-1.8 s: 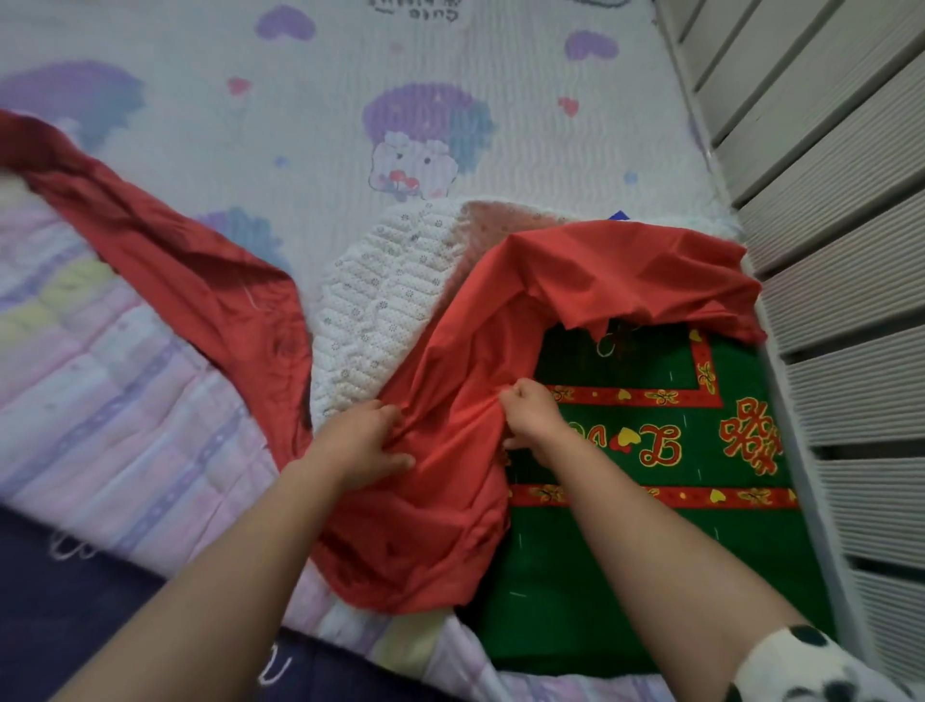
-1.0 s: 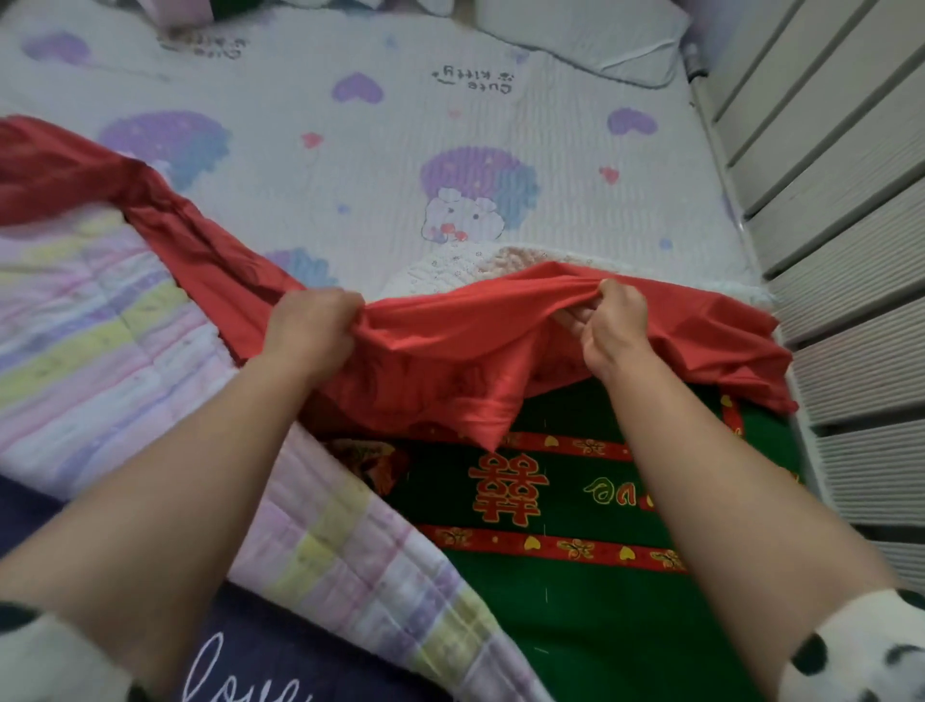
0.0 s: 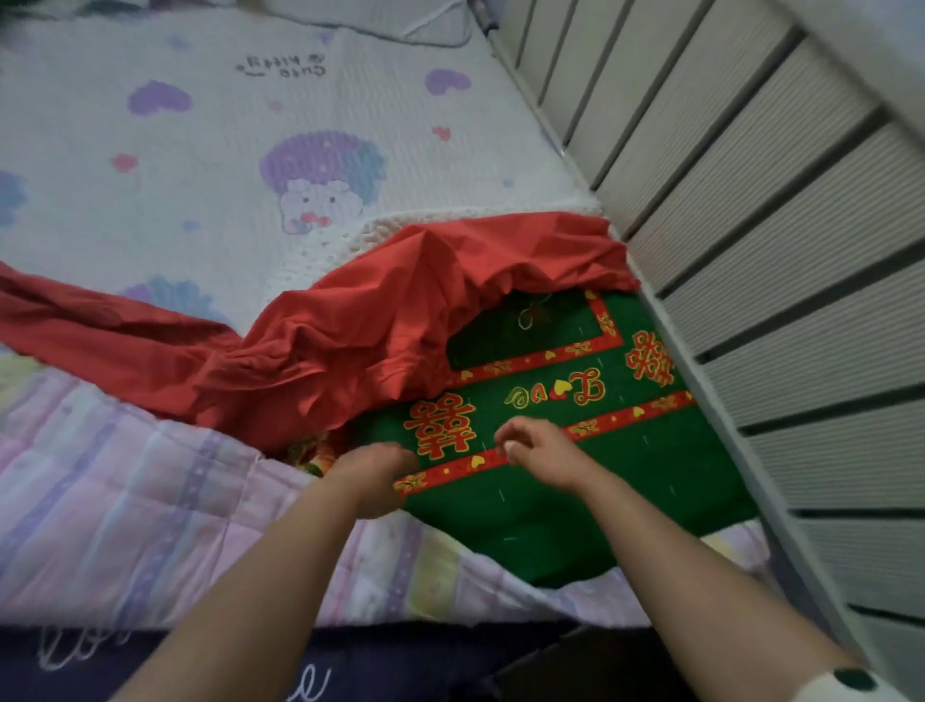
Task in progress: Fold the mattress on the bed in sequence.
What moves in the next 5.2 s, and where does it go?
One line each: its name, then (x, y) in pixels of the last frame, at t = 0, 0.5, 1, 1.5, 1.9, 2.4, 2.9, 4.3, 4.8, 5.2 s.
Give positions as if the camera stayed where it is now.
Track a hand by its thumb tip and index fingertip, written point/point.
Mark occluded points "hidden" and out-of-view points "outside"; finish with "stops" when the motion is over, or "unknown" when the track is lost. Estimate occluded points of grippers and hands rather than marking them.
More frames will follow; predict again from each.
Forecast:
red bed sheet: (325, 347) (325, 347) (325, 347) (325, 347) (325, 347) (325, 347) (325, 347) outside outside outside
green mattress pad with pastel striped underside: (462, 521) (439, 529) (387, 589) (332, 589) (271, 587) (158, 671) outside outside outside outside
left hand: (403, 491)/(416, 467) (452, 605)/(438, 590) outside (200, 634)/(250, 548) (132, 587)/(175, 552) outside outside outside outside outside
right hand: (506, 446)/(495, 443) (568, 647)/(564, 611) (559, 679)/(550, 665) (335, 688)/(345, 625) outside/(232, 631) outside outside outside outside outside

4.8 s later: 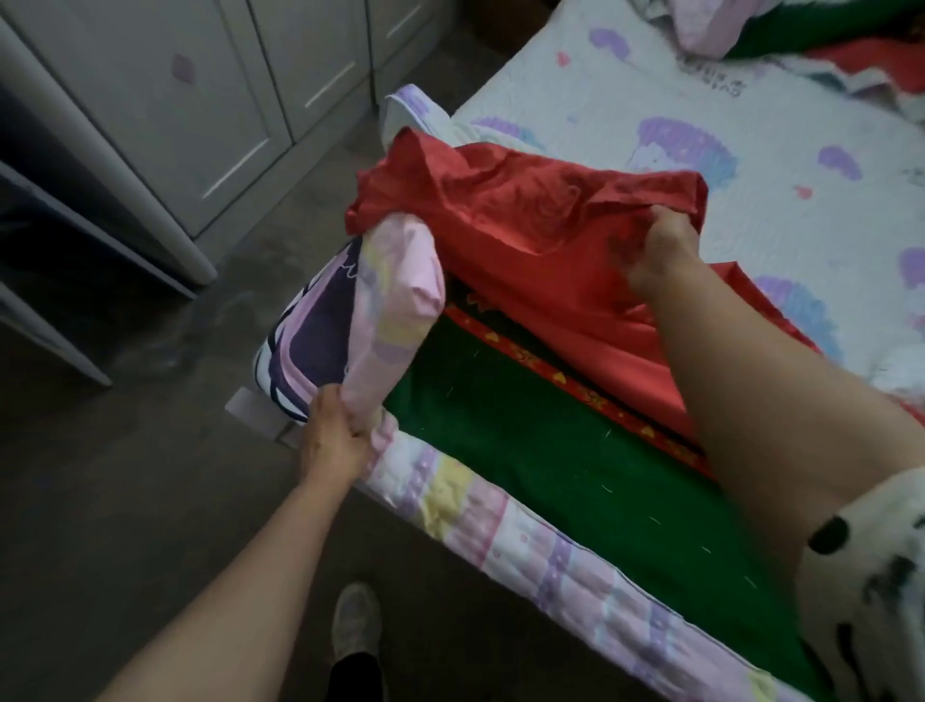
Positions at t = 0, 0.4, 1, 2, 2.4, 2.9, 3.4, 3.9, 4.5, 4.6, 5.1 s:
red bed sheet: (578, 261) (630, 307) (630, 307) (459, 235) (476, 220) (423, 201) (372, 225) (462, 229) (452, 268) (460, 296) (374, 337)
green mattress pad with pastel striped underside: (549, 463) (507, 437) (436, 400) (429, 382) (430, 383) (446, 418) stops
left hand: (375, 419)/(345, 397) (359, 313)/(322, 305) (235, 366)/(154, 337) (324, 258)/(337, 206) (290, 284)/(298, 258) (261, 142)/(276, 147) (161, 209)/(166, 221) (266, 276)/(229, 227) (256, 270)/(222, 282) (266, 311)/(252, 317) (154, 357)/(147, 343)
right hand: (645, 212)/(635, 207) (507, 308)/(498, 311) (385, 300)/(380, 297) (402, 80)/(391, 90) (380, 38)/(372, 46) (325, 160)/(331, 128) (417, 241)/(409, 194) (390, 235)/(353, 171) (300, 290)/(301, 290) (280, 317)/(286, 319) (249, 417)/(236, 407)

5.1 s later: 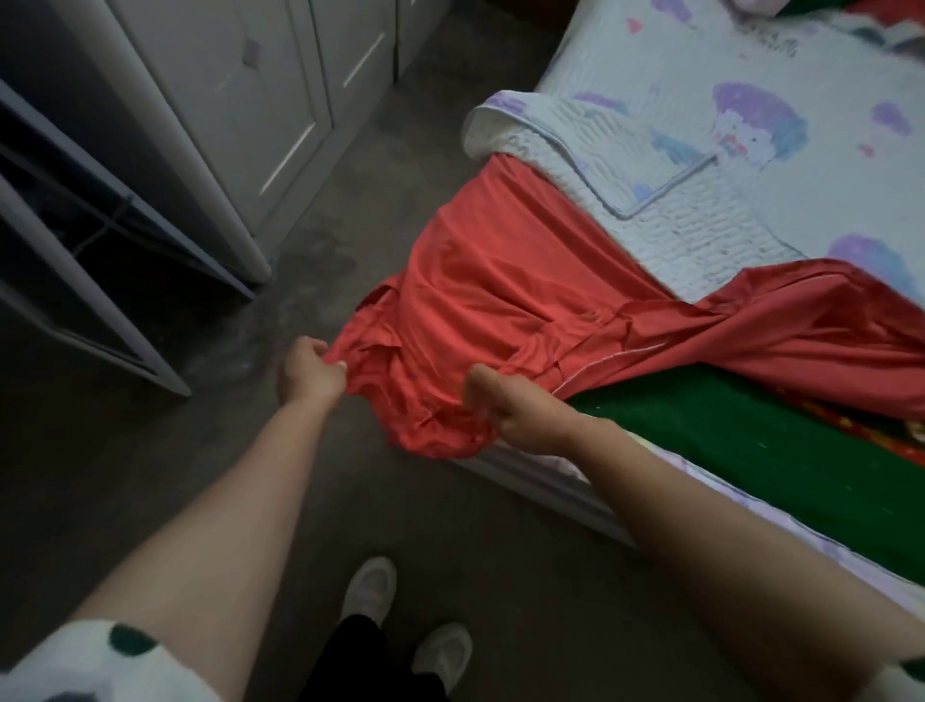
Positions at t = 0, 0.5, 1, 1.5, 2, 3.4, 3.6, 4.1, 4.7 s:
red bed sheet: (593, 326) (566, 285) (566, 347) (565, 351) (611, 338) (686, 468) (734, 465) (869, 504) (869, 504)
left hand: (343, 363)/(326, 349) (405, 345)/(364, 363) (306, 361)/(295, 368) (364, 377)/(361, 352) (583, 444)/(578, 390) (585, 670)/(600, 653) (684, 643)/(699, 634) outside outside
right hand: (494, 413)/(469, 404) (555, 365)/(533, 331) (499, 462)/(515, 454) (466, 494)/(443, 469) (673, 428)/(651, 367) outside outside outside outside

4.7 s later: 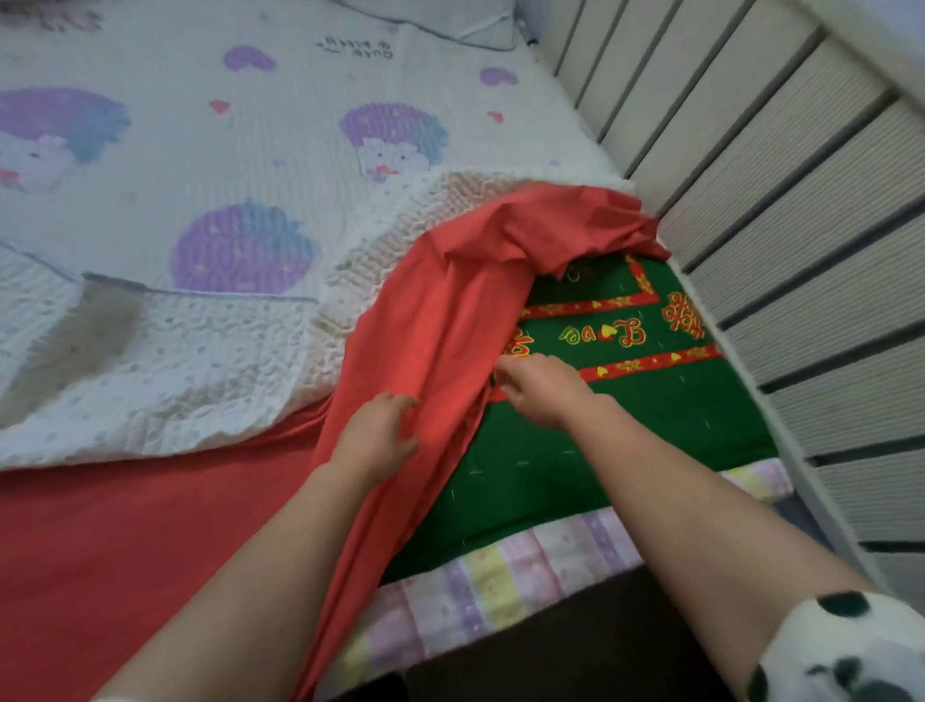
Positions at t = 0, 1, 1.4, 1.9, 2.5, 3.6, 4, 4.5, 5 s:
red bed sheet: (405, 376) (436, 316) (423, 360) (438, 437) (508, 490) (585, 377) (579, 392) (545, 385) (597, 377)
left hand: (412, 443)/(412, 404) (427, 360)/(424, 363) (481, 377)/(466, 365) (525, 501)/(508, 496) outside/(603, 661) (693, 377)/(651, 333) (582, 339)/(570, 337) (523, 322)/(516, 315) (595, 348)/(591, 306)
right hand: (506, 383)/(504, 381) (530, 337)/(510, 303) (479, 335)/(456, 268) (584, 379)/(589, 375) (701, 525)/(683, 527) (679, 375)/(663, 365) (677, 359)/(664, 354) (590, 336)/(589, 339) (723, 356)/(725, 354)

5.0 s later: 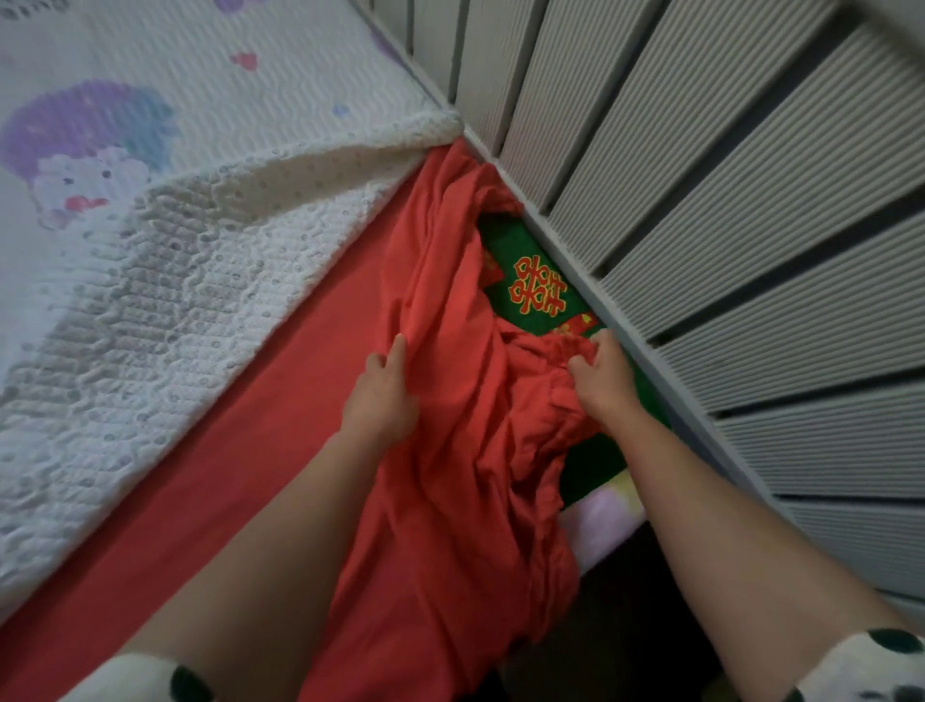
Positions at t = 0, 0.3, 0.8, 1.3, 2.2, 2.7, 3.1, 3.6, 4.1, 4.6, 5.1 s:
red bed sheet: (419, 434) (411, 381) (423, 349) (426, 337) (415, 360) (409, 359) (428, 355) (426, 358) (425, 333) (429, 301) (402, 328)
left hand: (406, 397)/(397, 334) (541, 422)/(547, 367) (603, 461)/(595, 428) (635, 447)/(622, 439) (627, 482)/(643, 455) (637, 464)/(650, 444) (653, 456)/(668, 434) (671, 459)/(692, 421) (670, 407)/(663, 390) (645, 377)/(623, 360) (632, 376)/(640, 349)
right hand: (577, 356)/(580, 352) (753, 430)/(768, 413) (744, 477)/(764, 464) (669, 471)/(684, 488) (707, 465)/(701, 437) (683, 462)/(681, 464) (765, 467)/(771, 477) (733, 474)/(731, 460) (674, 416)/(660, 408) (644, 396)/(625, 406) (671, 380)/(673, 400)

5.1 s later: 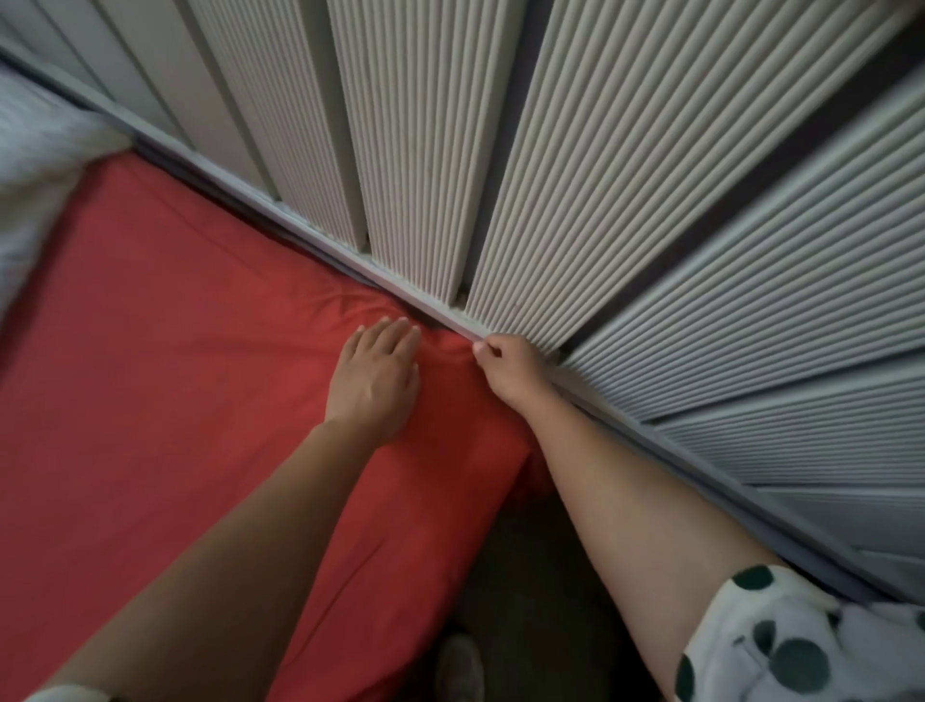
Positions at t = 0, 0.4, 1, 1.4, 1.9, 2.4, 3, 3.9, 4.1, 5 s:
red bed sheet: (202, 391) (210, 439) (197, 480) (197, 480) (197, 480) (197, 480) (201, 564) (111, 683) outside outside
left hand: (411, 364)/(414, 325) (379, 431)/(385, 382) (386, 449)/(395, 395) (343, 478)/(355, 416) (356, 540)/(362, 468) (271, 693)/(272, 600) outside outside outside outside
right hand: (476, 343)/(482, 367) (425, 318)/(428, 326) (275, 370)/(254, 328) (355, 364)/(363, 319) (447, 434)/(477, 380) (333, 629)/(293, 572) outside outside outside outside

